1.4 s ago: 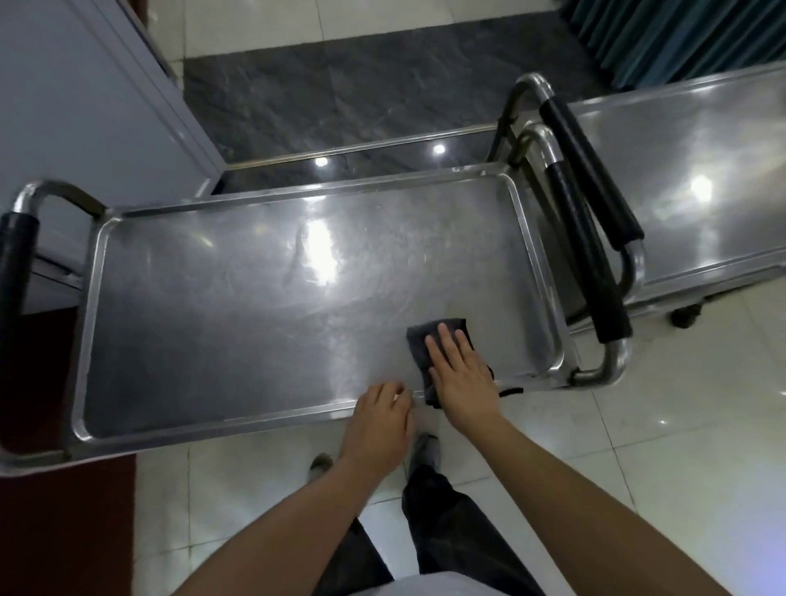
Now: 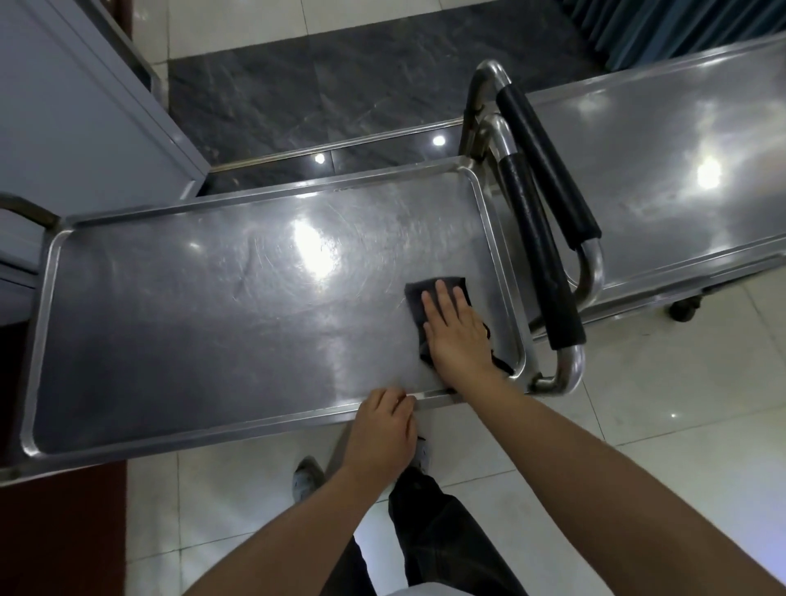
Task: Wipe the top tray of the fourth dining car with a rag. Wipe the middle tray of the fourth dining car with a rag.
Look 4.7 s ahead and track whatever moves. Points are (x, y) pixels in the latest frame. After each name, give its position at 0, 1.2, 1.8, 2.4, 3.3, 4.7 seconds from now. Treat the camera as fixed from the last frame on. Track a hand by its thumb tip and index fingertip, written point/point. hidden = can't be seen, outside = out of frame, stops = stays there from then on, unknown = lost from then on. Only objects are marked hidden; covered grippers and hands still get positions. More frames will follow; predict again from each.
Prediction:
dark grey cleaning rag: (440, 310) (474, 277) (481, 365) (438, 428) (462, 415) (450, 308)
left hand: (408, 412)/(411, 407) (434, 415)/(435, 399) (415, 458)/(418, 441) (368, 536)/(372, 511) (412, 456)/(407, 418) (414, 403)/(410, 386)
right hand: (430, 323)/(432, 292) (465, 290)/(466, 261) (463, 387)/(473, 349) (432, 461)/(429, 411) (462, 451)/(455, 410) (442, 316)/(446, 298)

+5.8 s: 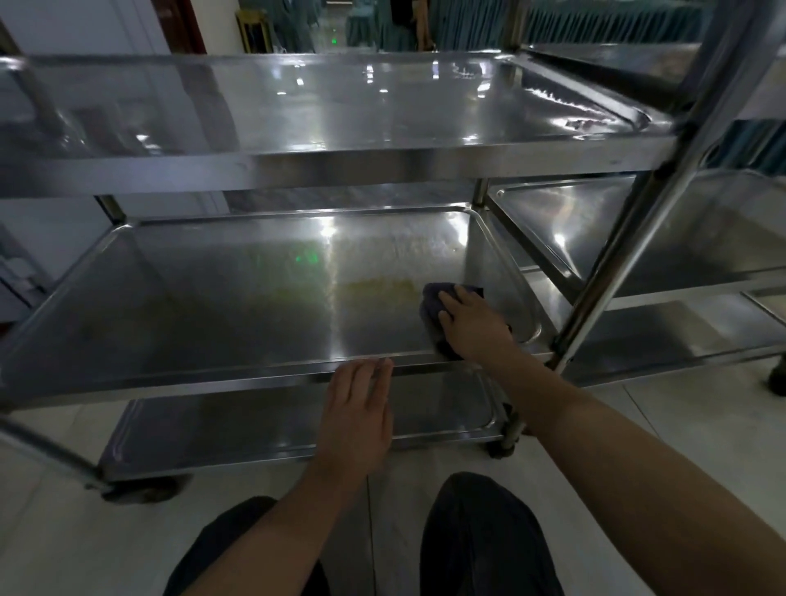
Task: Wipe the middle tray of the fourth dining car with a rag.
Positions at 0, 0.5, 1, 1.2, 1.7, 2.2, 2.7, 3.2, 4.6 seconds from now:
dark grey cleaning rag: (450, 307) (437, 254) (440, 288) (441, 298) (420, 270) (406, 245) (406, 292) (380, 276) (333, 300)
left hand: (383, 400)/(381, 361) (389, 387)/(388, 353) (400, 377)/(395, 343) (399, 377)/(395, 343) (352, 375)/(350, 349) (359, 365)/(356, 335) (359, 362)/(357, 337) (331, 367)/(327, 342) (255, 377)/(256, 352)
right hand: (440, 311)/(442, 301) (428, 255)/(431, 244) (436, 299)/(439, 292) (435, 306)/(440, 291) (411, 281)/(416, 260) (396, 250)/(399, 233) (402, 302)/(406, 286) (373, 282)/(375, 263) (324, 308)/(326, 287)

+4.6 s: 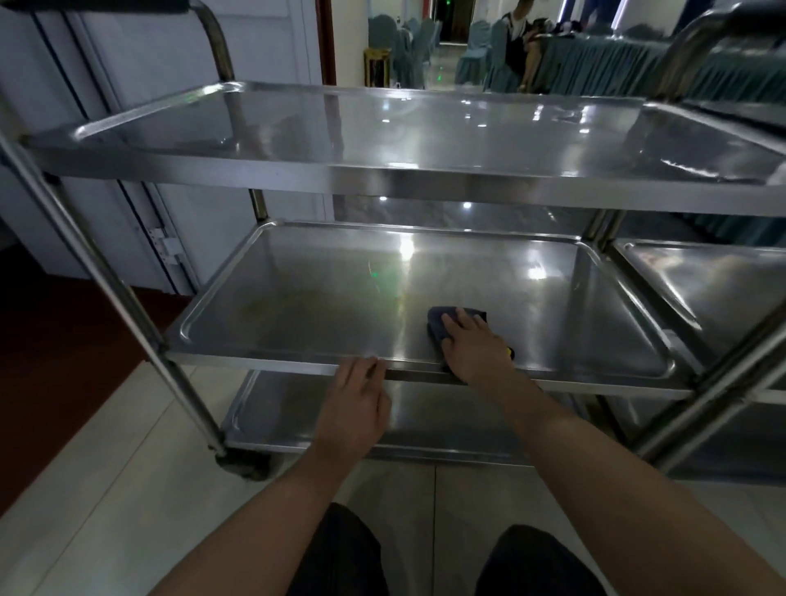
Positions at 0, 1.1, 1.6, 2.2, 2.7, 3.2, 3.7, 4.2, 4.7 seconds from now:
dark grey cleaning rag: (454, 328) (432, 326) (435, 330) (394, 310) (370, 296) (366, 321) (343, 297) (325, 289) (297, 316)
left hand: (379, 389)/(380, 365) (383, 387)/(385, 359) (385, 387)/(385, 363) (305, 385)/(312, 360) (315, 386)/(323, 357) (314, 385)/(320, 354) (235, 372)/(245, 350) (235, 372)/(247, 348) (194, 369)/(206, 354)
right hand: (446, 335)/(447, 314) (418, 334)/(421, 311) (417, 343)/(420, 315) (379, 317)/(385, 295) (360, 302)/(367, 283) (359, 330)/(368, 307) (332, 303)/(341, 284) (311, 297)/(323, 276) (277, 327)/(296, 301)

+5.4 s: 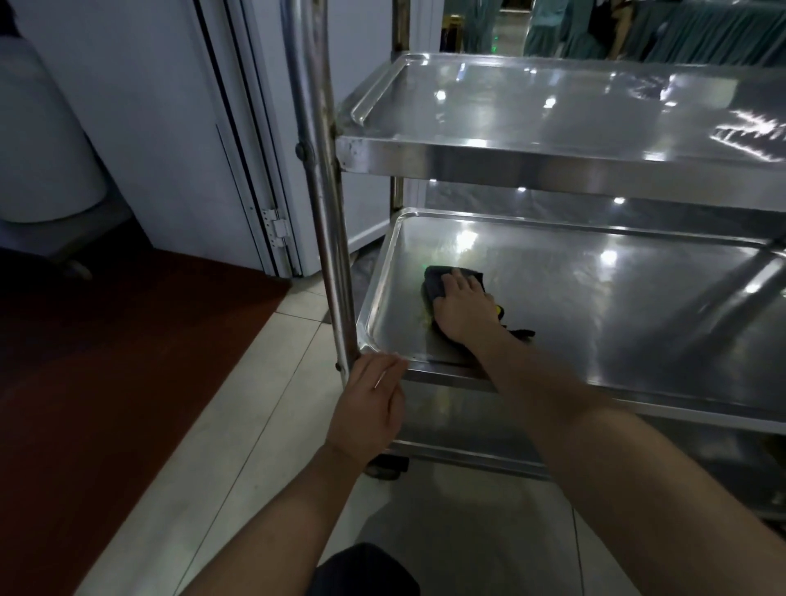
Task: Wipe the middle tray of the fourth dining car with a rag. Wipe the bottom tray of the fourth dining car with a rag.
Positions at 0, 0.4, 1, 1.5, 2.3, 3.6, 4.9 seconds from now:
dark grey cleaning rag: (452, 289) (448, 332) (419, 290) (393, 305) (506, 367) outside (693, 401)
left hand: (392, 382)/(402, 360) (382, 391)/(392, 366) (384, 396)/(386, 369) (378, 387)/(389, 353) (462, 417)/(473, 386) outside (718, 532)/(710, 501)
right hand: (439, 299)/(445, 281) (437, 343)/(438, 321) (409, 297)/(413, 277) (390, 309)/(385, 289) (509, 391)/(506, 363) outside (690, 406)/(686, 388)

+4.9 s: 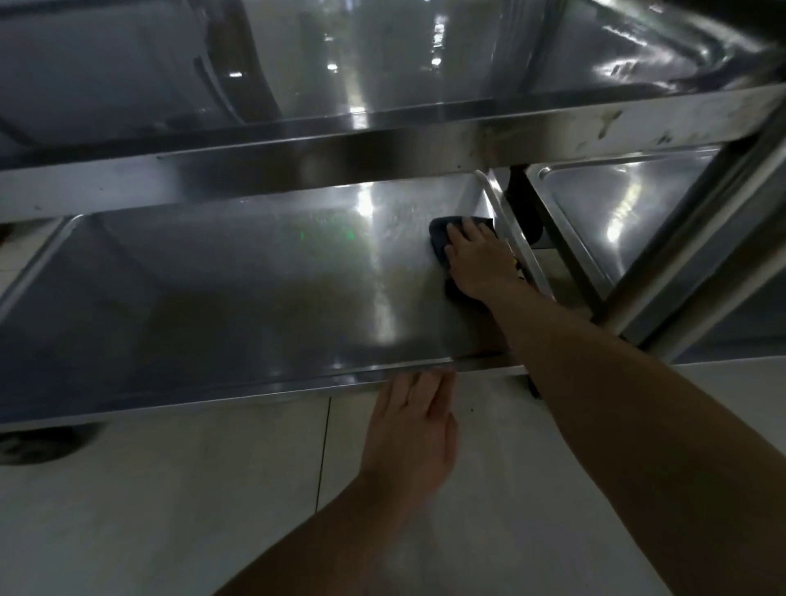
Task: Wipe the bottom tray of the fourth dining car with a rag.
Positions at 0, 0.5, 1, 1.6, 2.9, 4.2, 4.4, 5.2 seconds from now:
dark grey cleaning rag: (459, 242) (476, 315) (449, 285) (424, 292) (386, 298) (323, 274) (323, 318) (303, 281)
left hand: (445, 411)/(445, 370) (400, 417)/(400, 376) (386, 419)/(389, 379) (381, 421)/(389, 381) (315, 440)/(338, 393) (266, 430)/(278, 385) (239, 426)/(259, 382) (184, 440)/(200, 402)
right hand: (450, 249)/(454, 228) (466, 327)/(470, 292) (438, 290)/(443, 264) (413, 304)/(418, 273) (373, 314)/(382, 282) (311, 286)/(321, 258) (313, 331)/(322, 298) (289, 292)/(298, 265)

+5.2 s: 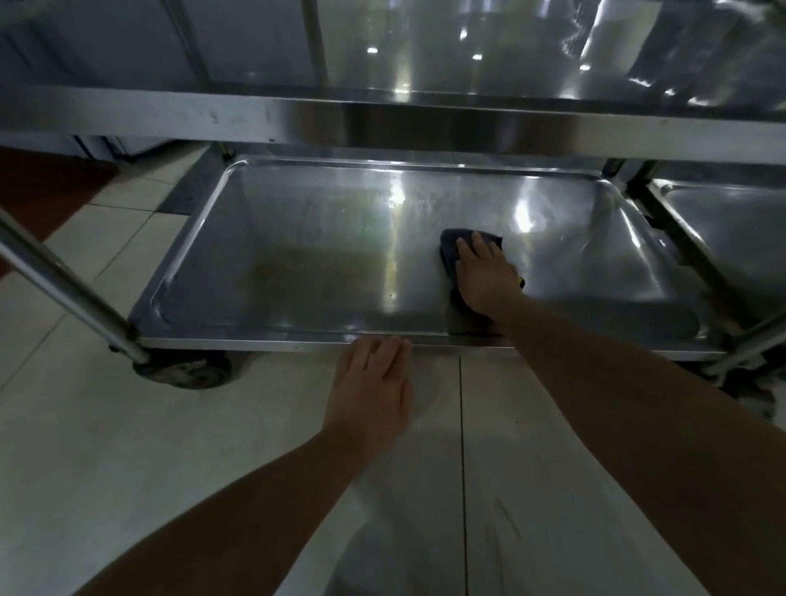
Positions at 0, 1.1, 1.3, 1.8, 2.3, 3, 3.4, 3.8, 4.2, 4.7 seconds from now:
dark grey cleaning rag: (470, 253) (404, 294) (405, 275) (386, 235) (382, 283) (361, 241) (335, 234) (323, 283) (299, 274) (295, 229)
left hand: (398, 374)/(399, 345) (329, 373)/(330, 351) (329, 374)/(332, 351) (329, 370)/(332, 341) (316, 377)/(325, 348) (255, 361)/(257, 332) (259, 361)/(260, 333) (245, 361)/(253, 336) (212, 361)/(216, 337) (219, 364)/(215, 335)
right hand: (461, 261)/(463, 238) (394, 304)/(398, 275) (394, 284)/(399, 257) (373, 245)/(378, 218) (370, 292)/(376, 270) (348, 249)/(356, 224) (317, 242)/(326, 219) (308, 302)/(317, 271) (283, 290)/(290, 260) (276, 242)/(284, 216)

